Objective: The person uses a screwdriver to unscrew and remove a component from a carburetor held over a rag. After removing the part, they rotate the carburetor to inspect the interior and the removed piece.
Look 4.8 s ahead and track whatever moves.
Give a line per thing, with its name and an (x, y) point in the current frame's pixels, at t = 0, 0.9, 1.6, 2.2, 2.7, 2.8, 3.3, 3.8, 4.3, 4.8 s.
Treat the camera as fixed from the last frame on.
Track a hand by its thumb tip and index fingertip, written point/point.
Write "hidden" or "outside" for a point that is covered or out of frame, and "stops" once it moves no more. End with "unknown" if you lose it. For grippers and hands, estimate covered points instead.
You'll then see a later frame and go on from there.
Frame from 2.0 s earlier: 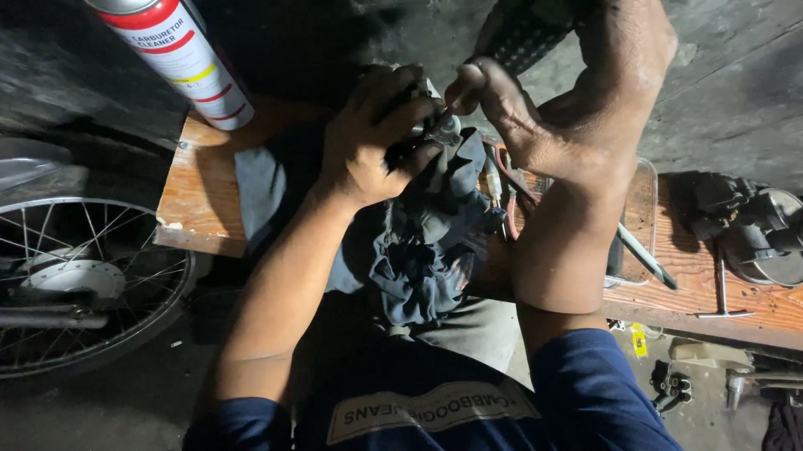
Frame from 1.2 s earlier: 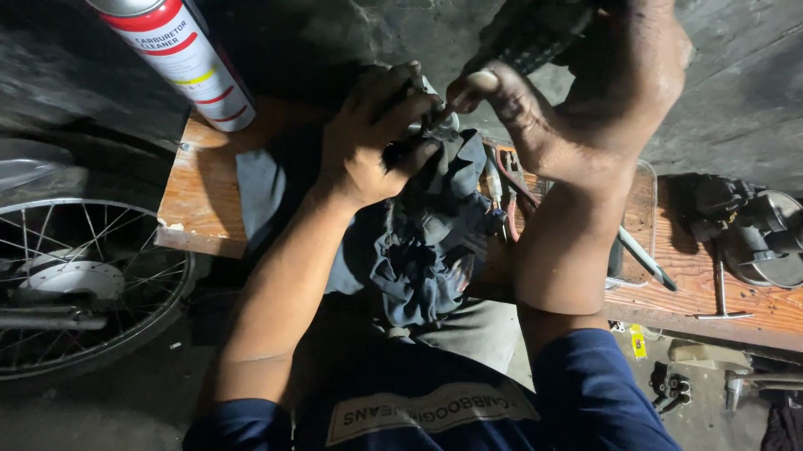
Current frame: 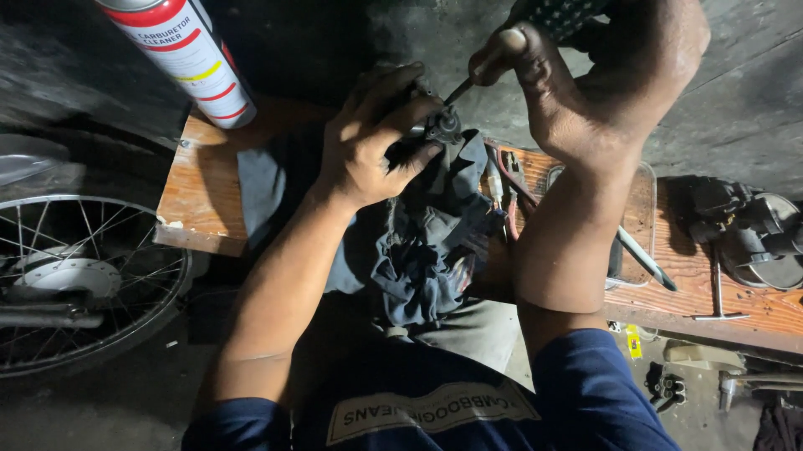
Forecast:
screwdriver with black and red handle: (517, 40) (518, 37) (512, 45) (508, 47) (513, 47) (512, 46) (542, 46) (531, 58) stops
right hand: (512, 28)/outside (492, 16)/outside (482, 15)/outside (516, 12)/(548, 28) (511, 7)/(555, 17) (514, 9)/(558, 11) (543, 28)/outside (522, 29)/outside (517, 31)/outside (518, 31)/outside

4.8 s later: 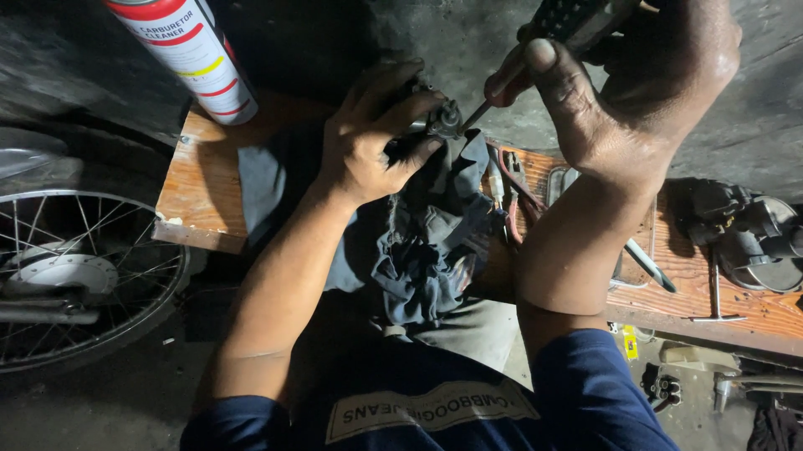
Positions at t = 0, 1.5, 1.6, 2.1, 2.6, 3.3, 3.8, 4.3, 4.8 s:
grey metal carburetor: (422, 110) (420, 110) (420, 110) (420, 109) (422, 110) (420, 108) (421, 109) (419, 109) (406, 104)
screwdriver with black and red handle: (534, 55) (534, 56) (534, 55) (532, 55) (533, 57) (531, 59) (530, 62) (530, 60) (569, 44)
left hand: (441, 138)/(434, 99) (442, 138)/(434, 99) (441, 138)/(434, 99) (441, 139)/(434, 99) (441, 137)/(436, 98) (441, 135)/(434, 97) (441, 137)/(435, 99) (440, 137)/(432, 97) (427, 127)/(418, 87)
right hand: (525, 29)/outside (528, 32)/outside (526, 34)/outside (518, 31)/outside (492, 32)/(587, 5) (511, 24)/(576, 11) (511, 27)/outside (514, 35)/outside (577, 30)/(593, 13)

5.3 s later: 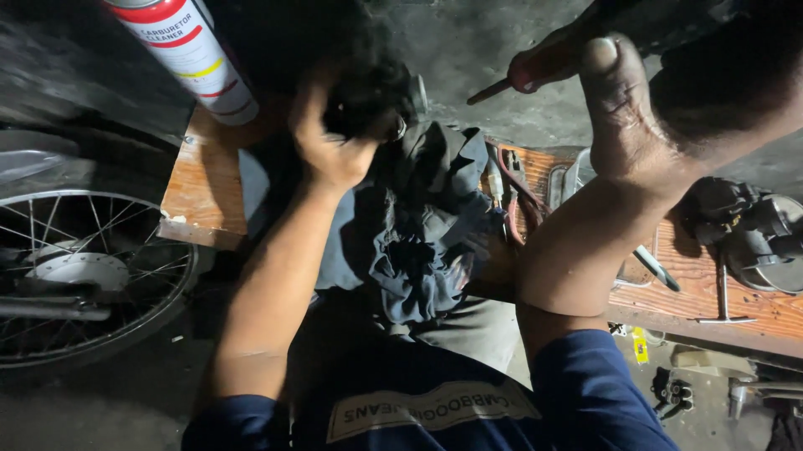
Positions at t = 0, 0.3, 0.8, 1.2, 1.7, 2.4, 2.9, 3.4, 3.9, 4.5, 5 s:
grey metal carburetor: (376, 98) (343, 82) (369, 89) (372, 94) (371, 100) (375, 107) (371, 106) (369, 111) (371, 111) (369, 113) (365, 106)
screwdriver with black and red handle: (580, 43) (588, 46) (583, 49) (573, 51) (540, 56) (513, 61) (511, 60) (454, 100) (431, 173) (425, 173) hidden
left hand: (388, 114)/(338, 70) (314, 83)/(276, 46) (345, 83)/(320, 44) (348, 88)/(323, 50) (335, 90)/(329, 60) (362, 111)/(343, 62) (363, 108)/(344, 73) (355, 96)/(339, 66) (356, 94)/(345, 69) (386, 148)/(337, 48) (387, 129)/(324, 62)
right hand: (602, 34)/outside (619, 36)/(660, 28) (599, 28)/outside (579, 56)/(553, 42) (517, 19)/outside (492, 37)/(528, 42) (489, 36)/(527, 43) (438, 96)/(470, 48) (420, 199)/(387, 184) (433, 215)/(388, 195) (424, 234)/(398, 207)

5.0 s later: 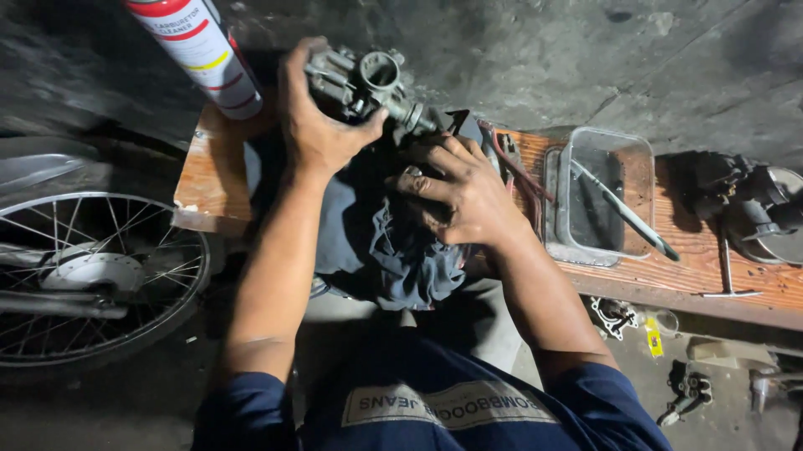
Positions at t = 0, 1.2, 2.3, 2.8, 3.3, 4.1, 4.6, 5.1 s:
grey metal carburetor: (359, 88) (410, 103) (419, 105) (423, 103) (423, 103) (432, 118) (425, 115) (420, 124)
left hand: (380, 110)/(319, 46) (371, 73)/(398, 88) (401, 122)/(399, 117) (406, 121)/(400, 116) (409, 121)/(400, 114) (402, 133)/(417, 119) (403, 130)/(406, 106) (401, 134)/(397, 117)
right hand: (420, 210)/(394, 183) (451, 135)/(474, 94) (462, 135)/(484, 92) (462, 133)/(483, 90) (461, 134)/(482, 90) (458, 136)/(470, 87) (468, 136)/(472, 88) (509, 145)/(489, 134)

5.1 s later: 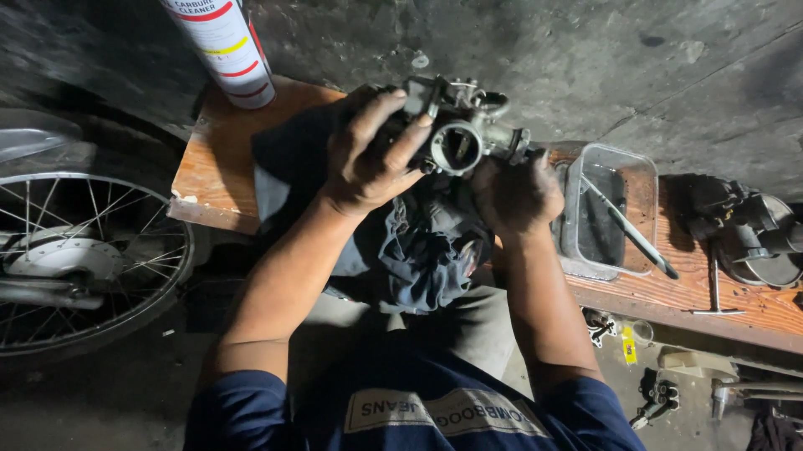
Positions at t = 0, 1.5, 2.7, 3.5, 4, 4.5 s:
grey metal carburetor: (452, 130) (461, 145) (453, 119) (468, 103) stops
left hand: (431, 139)/(436, 123) (447, 136)/(448, 134) (435, 146)/(437, 89) (460, 146)/(453, 122) (464, 154)/(448, 136) (469, 160)/(453, 133)
right hand: (537, 158)/(520, 146) (526, 160)/(491, 156) (518, 144)/(491, 118) (526, 155)/(497, 115) (482, 144)/(488, 116) (485, 161)/(500, 112)

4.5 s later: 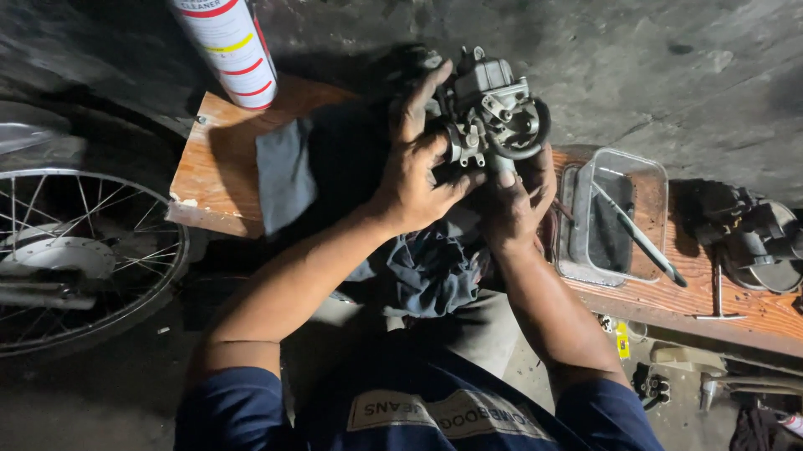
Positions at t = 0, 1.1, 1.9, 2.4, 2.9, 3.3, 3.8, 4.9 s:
grey metal carburetor: (489, 113) (469, 108) (488, 138) (486, 159) (470, 138) (456, 130) (450, 123) (457, 128)
left hand: (488, 172)/(470, 142) (475, 157)/(450, 110) (482, 175)/(460, 93) (482, 208)/(480, 108) (477, 187)/(444, 103) (472, 173)/(425, 103) (472, 167)/(418, 96) (459, 194)/(422, 95)
right hand: (504, 173)/(519, 120) (506, 198)/(501, 123) (618, 132)/(529, 97) (599, 114)/(528, 129) (524, 137)/(509, 113) (496, 161)/(498, 111) (485, 162)/(501, 105) (504, 168)/(503, 110)

